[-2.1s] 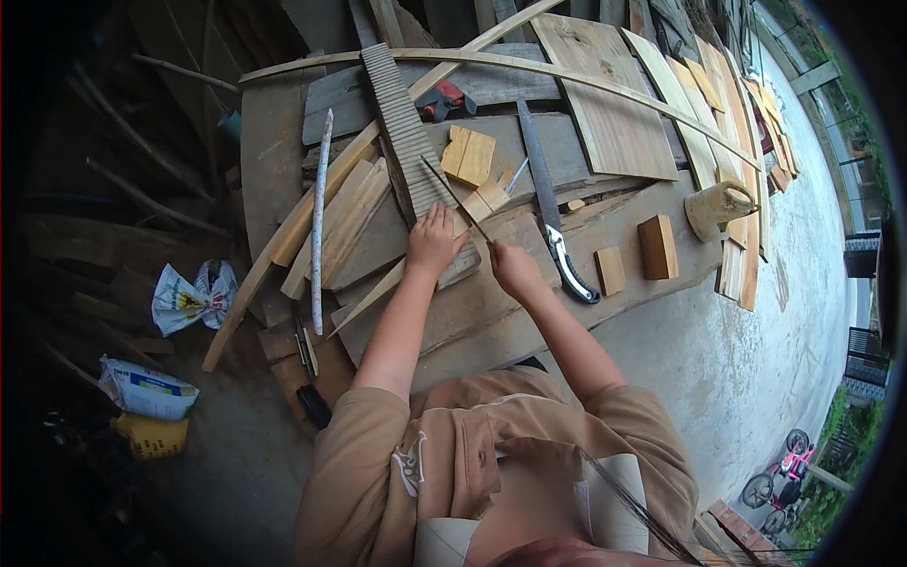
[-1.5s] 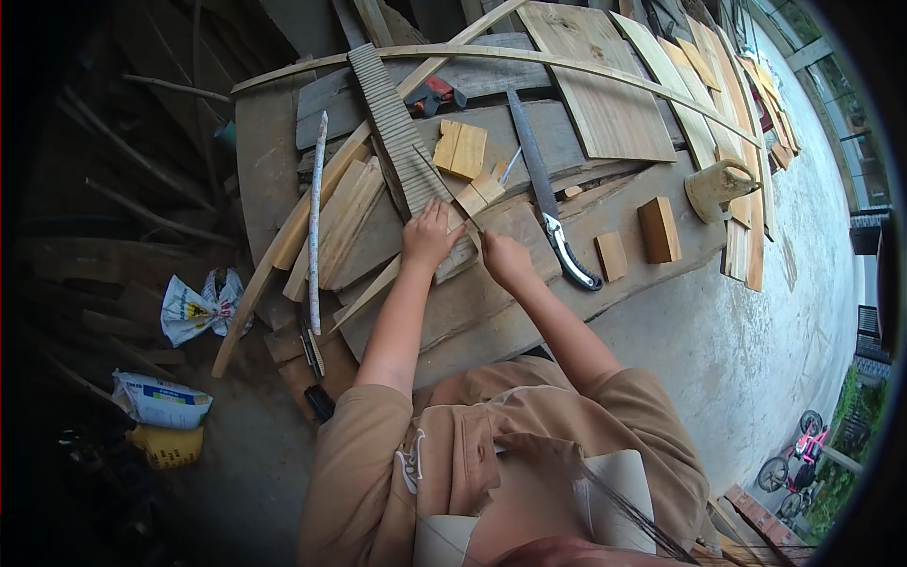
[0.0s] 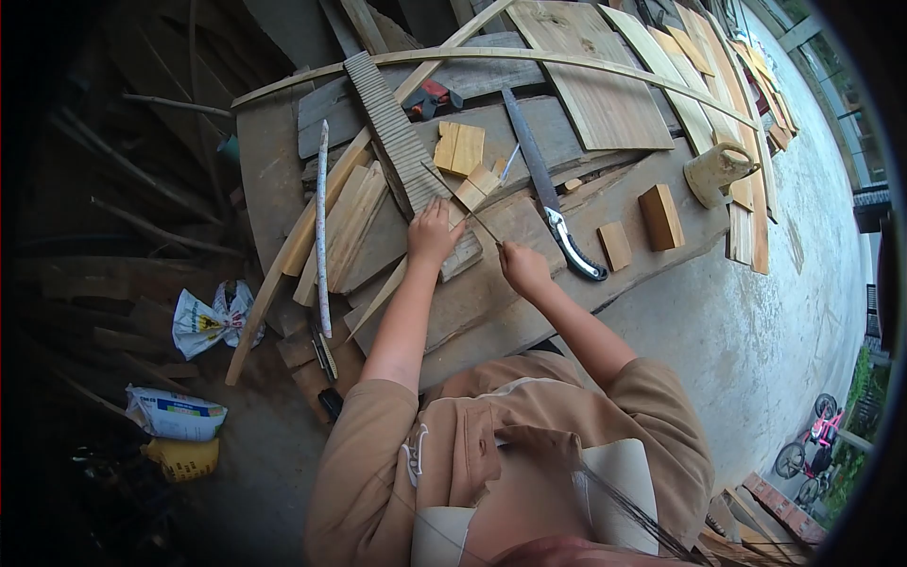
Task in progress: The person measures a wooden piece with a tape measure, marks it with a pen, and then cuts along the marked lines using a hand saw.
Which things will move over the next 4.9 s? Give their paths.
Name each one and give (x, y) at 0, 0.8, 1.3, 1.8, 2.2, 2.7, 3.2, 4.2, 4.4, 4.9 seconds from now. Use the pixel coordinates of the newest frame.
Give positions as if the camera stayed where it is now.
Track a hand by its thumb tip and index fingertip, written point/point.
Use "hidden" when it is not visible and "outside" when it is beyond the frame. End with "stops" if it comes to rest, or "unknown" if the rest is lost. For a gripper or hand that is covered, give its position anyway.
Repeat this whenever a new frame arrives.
thin-bladed hand saw: (469, 211) (496, 207) (456, 186) (454, 186) (449, 189) (484, 229) (480, 227) (465, 207) (497, 252) (487, 237)
right hand: (503, 252)/(509, 256) (523, 256)/(525, 262) (478, 225)/(488, 229) (476, 223)/(484, 228) (472, 220)/(480, 224) (510, 267)/(517, 268) (506, 267)/(512, 267) (490, 244)/(497, 245) (519, 287)/(525, 287) (508, 271)/(514, 271)

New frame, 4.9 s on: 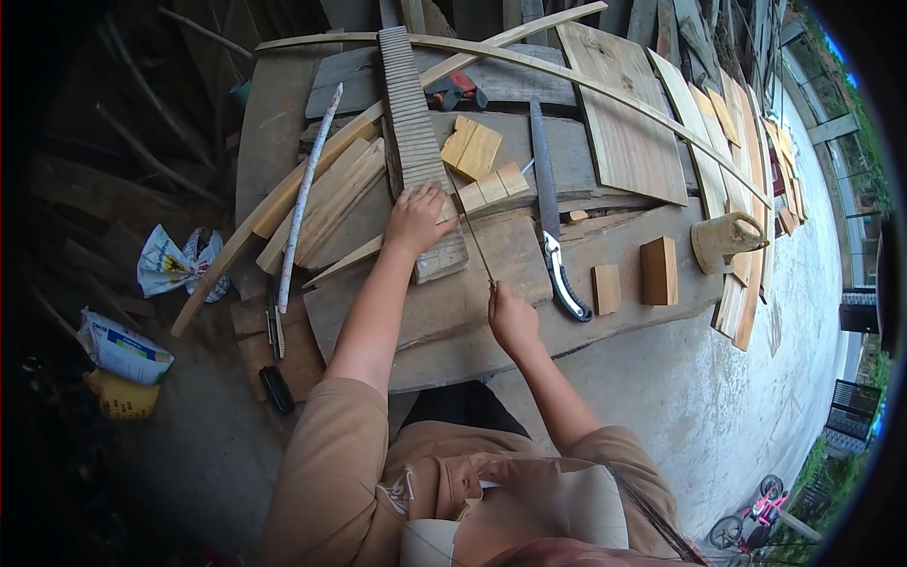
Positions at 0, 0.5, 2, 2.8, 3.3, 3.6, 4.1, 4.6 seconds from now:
thin-bladed hand saw: (478, 247) (461, 207) (480, 247) (457, 191) (460, 194) (482, 258) (463, 207) (453, 183)
right hand: (492, 288)/(497, 290) (478, 253)/(485, 257) (497, 295)/(503, 301) (477, 243)/(482, 250) (478, 246)/(483, 250) (495, 303)/(502, 305) (478, 252)/(483, 256) (475, 234)/(480, 240)

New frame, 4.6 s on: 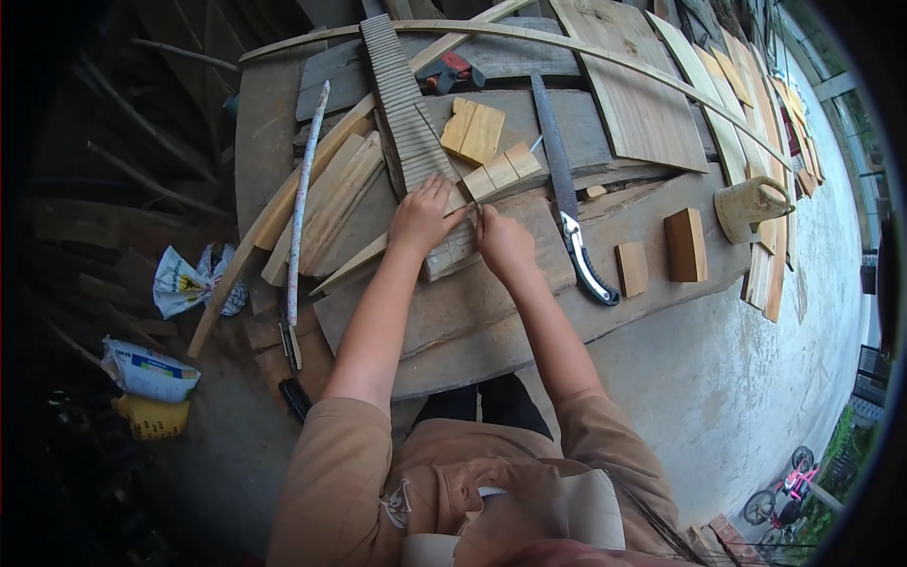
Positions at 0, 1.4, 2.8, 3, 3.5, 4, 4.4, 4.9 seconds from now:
thin-bladed hand saw: (455, 170) (498, 250) (493, 243) (470, 191) (498, 244) (455, 171) (490, 232) (453, 164)
right hand: (485, 223)/(492, 229) (516, 296)/(523, 298) (511, 290)/(518, 296) (495, 240)/(502, 249) (519, 289)/(526, 293) (480, 213)/(484, 221) (510, 273)/(518, 281) (477, 212)/(487, 224)

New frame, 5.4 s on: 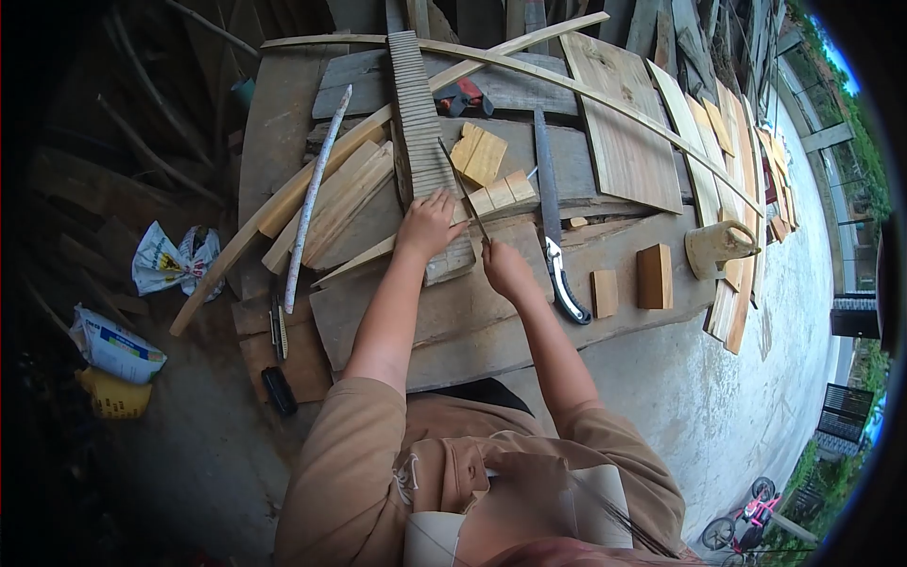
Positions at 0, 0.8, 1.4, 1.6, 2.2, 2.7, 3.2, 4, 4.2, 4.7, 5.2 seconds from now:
thin-bladed hand saw: (469, 203) (466, 197) (473, 210) (498, 257) (479, 229) (466, 202) (482, 233) (464, 193) (493, 262) (475, 216) (464, 187)
right hand: (487, 249)/(492, 257) (485, 244)/(490, 254) (495, 256)/(499, 267) (516, 300)/(521, 307) (496, 271)/(500, 283) (490, 253)/(493, 259) (501, 276)/(507, 285) (485, 245)/(490, 255) (507, 302)/(511, 310) (489, 257)/(494, 265) (480, 236)/(486, 246)

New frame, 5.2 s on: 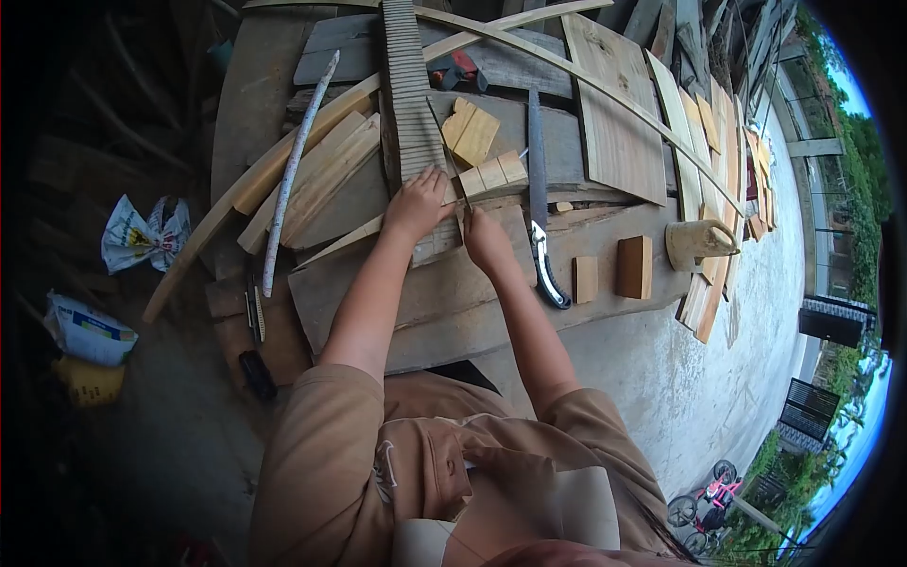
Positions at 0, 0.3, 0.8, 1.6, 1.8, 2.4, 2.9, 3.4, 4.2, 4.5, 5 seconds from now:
thin-bladed hand saw: (455, 167) (482, 246) (487, 253) (473, 210) (458, 179) (455, 170) (459, 183) (469, 234) (456, 172) (482, 255) (474, 244)
right hand: (469, 220)/(474, 229) (490, 290)/(494, 293) (500, 297)/(502, 303) (490, 255)/(492, 265) (476, 228)/(478, 238) (471, 221)/(474, 230) (476, 233)/(479, 240) (486, 276)/(489, 280) (472, 219)/(473, 228) (498, 302)/(500, 307) (488, 287)/(490, 293)

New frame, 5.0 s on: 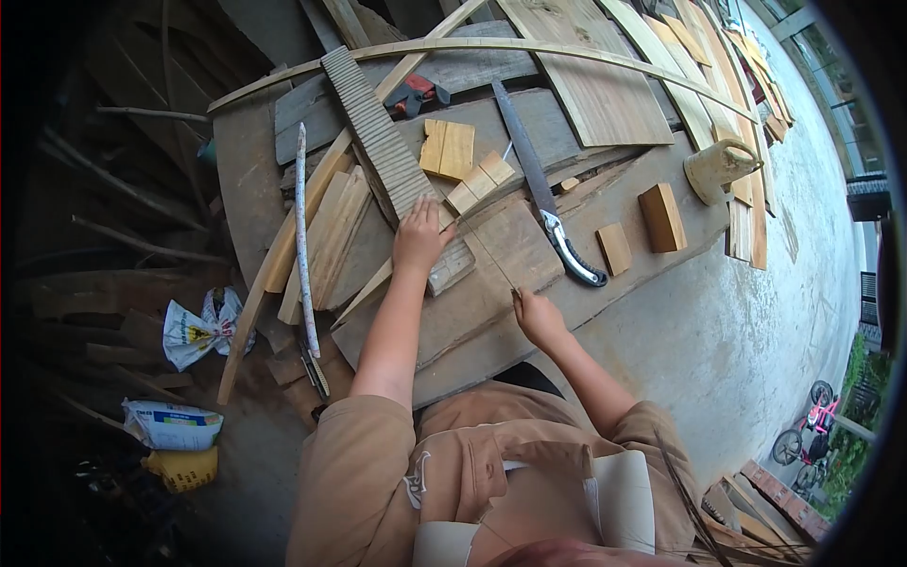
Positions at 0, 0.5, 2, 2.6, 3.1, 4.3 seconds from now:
thin-bladed hand saw: (486, 254) (457, 216) (512, 271) (459, 192) (431, 188) (450, 210)
right hand: (511, 291)/(517, 295) (487, 253)/(493, 258) (539, 327)/(543, 318) (489, 237)/(500, 242) (461, 231)/(469, 234) (481, 255)/(488, 259)

